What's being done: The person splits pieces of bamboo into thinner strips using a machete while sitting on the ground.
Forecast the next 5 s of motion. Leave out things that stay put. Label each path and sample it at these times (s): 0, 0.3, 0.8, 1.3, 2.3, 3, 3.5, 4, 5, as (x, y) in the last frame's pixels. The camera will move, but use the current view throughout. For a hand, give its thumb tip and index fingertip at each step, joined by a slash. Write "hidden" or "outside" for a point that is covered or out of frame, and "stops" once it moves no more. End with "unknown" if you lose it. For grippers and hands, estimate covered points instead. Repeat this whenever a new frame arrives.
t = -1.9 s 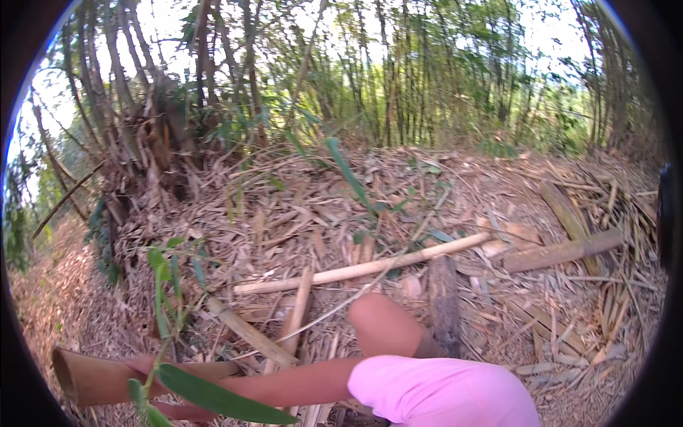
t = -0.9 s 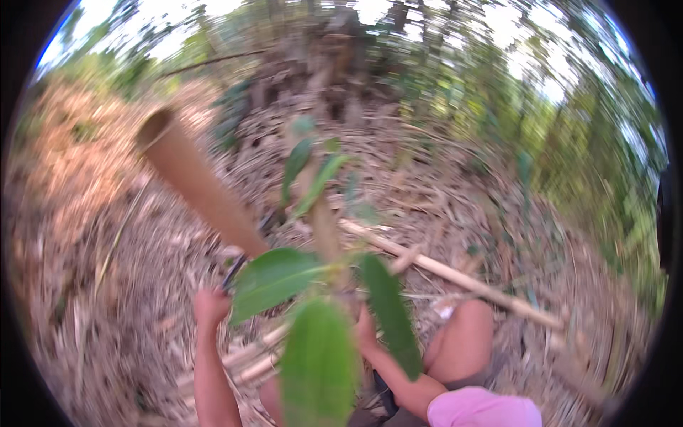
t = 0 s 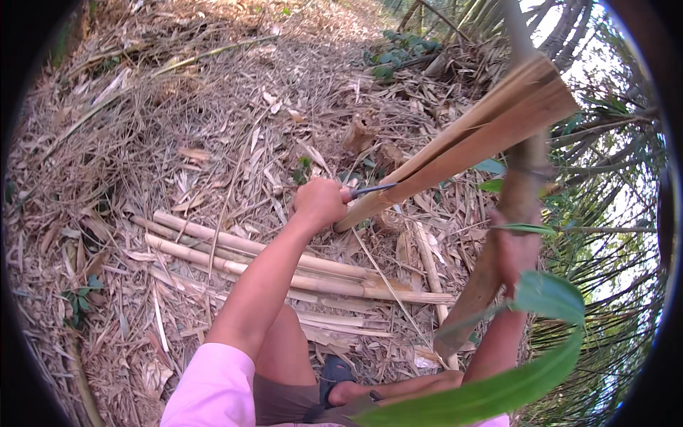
machete with reddish handle: (361, 192) (361, 189) (366, 193) (342, 207) (327, 216) (323, 228) (312, 231) (316, 238) (341, 278)
thick bamboo club: (523, 187) (440, 206) (470, 214) (463, 200) (408, 214) (389, 254) (389, 291) stops
long tan bamboo piece: (443, 158) (436, 160) (444, 164) (441, 162) (433, 182) (456, 215) (475, 243) (478, 213) (469, 316)
split bamboo half: hidden hidden hidden hidden hidden (464, 120) (528, 211) (541, 169) (452, 170)
left hand: (341, 199)/(335, 199) (348, 195)/(336, 199) (348, 202)/(343, 200) (330, 212)/(320, 214) (324, 217)/(313, 218) (315, 234)/(307, 228) (310, 237)/(303, 224) (569, 192)/(546, 152) (553, 63)/(492, 65)
right hand: (495, 212)/(526, 199) (424, 243)/(447, 226) (445, 245)/(467, 236) (432, 241)/(466, 232) (395, 241)/(414, 231) (372, 273)/(396, 270) (503, 239)/(595, 240) (503, 219)/(558, 222) (513, 351)/(535, 373)

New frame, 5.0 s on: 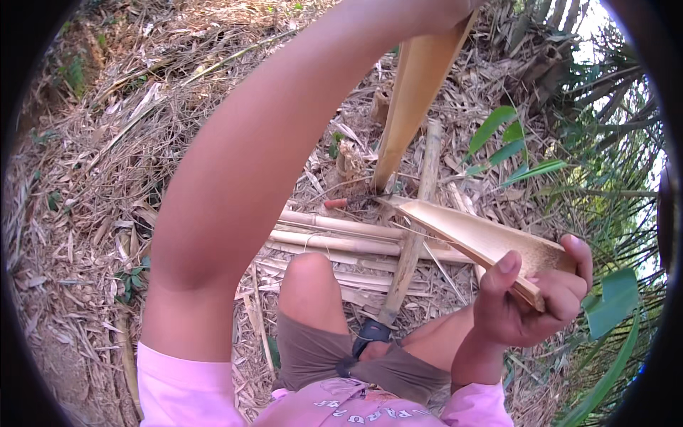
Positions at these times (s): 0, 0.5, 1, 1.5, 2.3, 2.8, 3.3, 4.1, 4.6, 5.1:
long tan bamboo piece: (470, 237) (451, 265) (454, 275) (438, 245) (498, 249) (364, 150) (282, 105) (332, 166) (264, 179) (68, 240)
split bamboo half: (414, 91) (386, 92) (425, 115) (422, 120) (250, 102) (113, 223) (78, 280) (142, 322) (178, 346) (180, 321)
left hand: outside outside outside/(499, 5) (415, 193)/outside outside unknown
right hand: (509, 263)/(539, 291) (539, 362)/(541, 367) (550, 361)/(575, 344) (532, 247)/(549, 223) unknown

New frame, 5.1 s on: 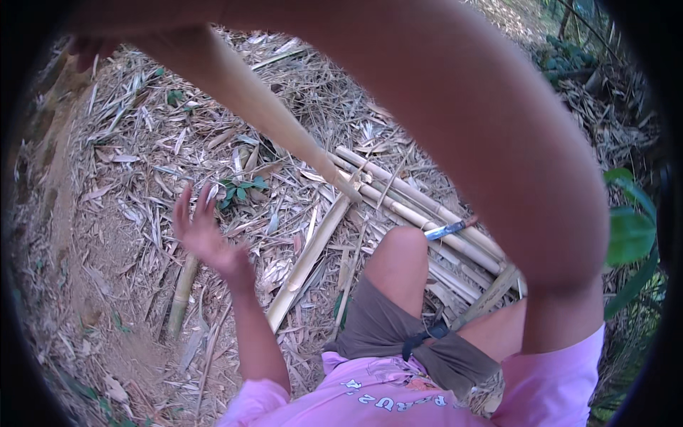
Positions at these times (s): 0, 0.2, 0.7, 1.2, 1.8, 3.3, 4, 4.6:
machete with reddish handle: (448, 228) (447, 229) (444, 231) (445, 235) (386, 251) (331, 245) (359, 202) (371, 204)
long tan bamboo piece: (256, 101) (200, 167) (267, 263) (293, 278) (307, 256) (305, 262) (310, 262) (306, 254)
left hand: (238, 236)/(175, 200) (272, 152)/(219, 146) (200, 296)/(204, 290) (244, 332)/(254, 328) (285, 317)/(266, 309) (288, 331)/(269, 319) (283, 343)/(270, 329) (256, 332)/(249, 316)

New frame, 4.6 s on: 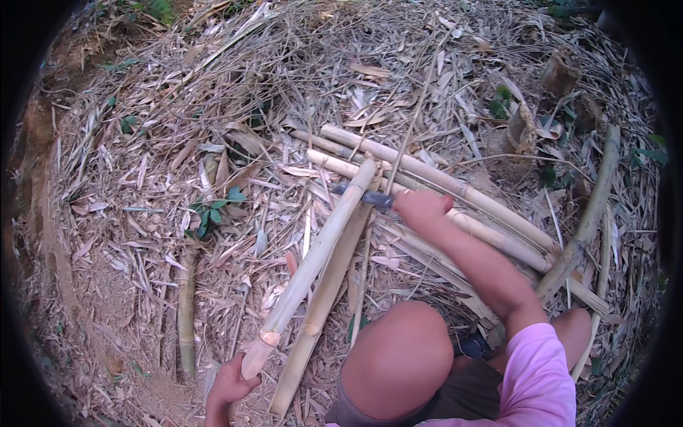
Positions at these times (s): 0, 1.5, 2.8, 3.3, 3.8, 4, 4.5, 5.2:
machete with reddish handle: (379, 200) (507, 25) hidden hidden hidden (642, 169) (591, 204) hidden
long tan bamboo piece: (306, 275) (375, 126) hidden (622, 164) (602, 123) (619, 146) hidden hidden
left hand: (259, 379)/(251, 360) (296, 318)/(328, 298) (589, 230)/(573, 175) (437, 376)/(423, 315) (367, 222)/(373, 195) (137, 201)/(194, 128) unknown
right hand: (405, 207)/(407, 203) (472, 133)/(484, 129) unknown

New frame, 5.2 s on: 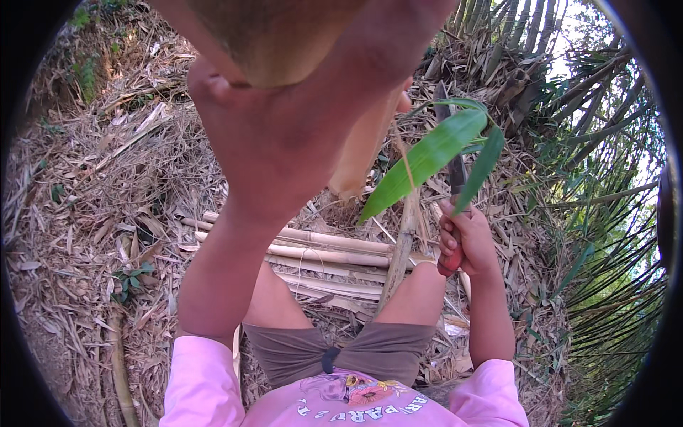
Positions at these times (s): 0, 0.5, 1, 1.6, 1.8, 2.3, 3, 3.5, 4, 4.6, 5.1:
machete with reddish handle: (456, 173) (522, 88) outside (543, 4) outside (549, 7) (535, 41) (562, 72) (499, 82) (501, 111) (478, 115)
long tan bamboo piece: (357, 144) (404, 18) (448, 47) (441, 138) (442, 141) (449, 142) (464, 107) (479, 145) stops
left hand: (401, 18)/(367, 5) (485, 17)/outside (509, 64)/(482, 23) (512, 88)/(500, 49) (514, 88)/(503, 51) (519, 95)/(506, 56) (509, 142)/(488, 65) unknown
right hand: (446, 204)/(449, 211) (514, 177)/(502, 168) (583, 154)/(569, 129) (574, 154)/(564, 133) (572, 146)/(562, 130) (580, 144)/(566, 126) (554, 159)/(548, 160) (581, 181)/(575, 186) (519, 168)/(529, 179) (519, 196)/(525, 209) (490, 178)/(503, 191)

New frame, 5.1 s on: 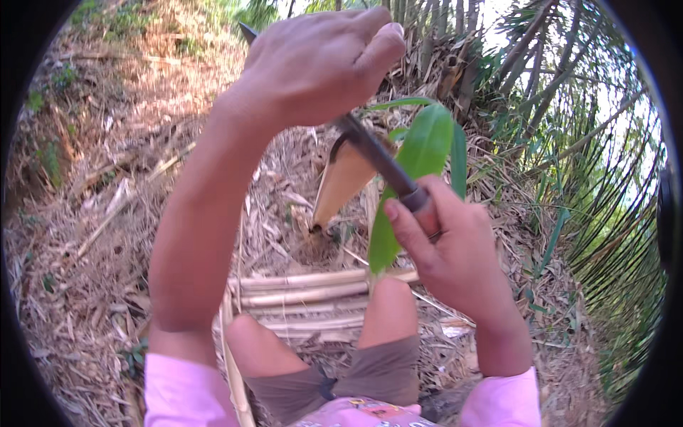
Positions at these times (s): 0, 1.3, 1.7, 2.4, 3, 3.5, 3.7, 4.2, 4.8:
machete with reddish handle: (365, 141) (360, 159) (359, 181) (363, 191) (337, 200) (339, 180) (333, 186) (315, 190) (310, 179)
long tan bamboo piece: (341, 179) (384, 143) (394, 155) (405, 135) (385, 132) (397, 143) (391, 133) (340, 133) (302, 138)
thin leafy bamboo branch: (429, 139) (429, 139) (429, 139) (429, 139) (429, 139) (429, 139) (458, 177) (485, 164) (421, 167)
left hand: (371, 53)/(365, 45) (353, 102)/(350, 98) (347, 139)/(347, 135) (302, 154)/(297, 144) (318, 210)/(318, 214) (333, 215)/(329, 222) (328, 214)/(324, 222) (308, 217)/(305, 225) (295, 215)/(296, 218)
right hand: (391, 205)/(414, 212) (369, 195)/(384, 197) (367, 202)/(377, 206) (348, 211)/(363, 219) (316, 213)/(330, 205) (484, 226)/(510, 212) (468, 283)/(478, 278) (501, 243)/(495, 250) (527, 251)/(526, 260)

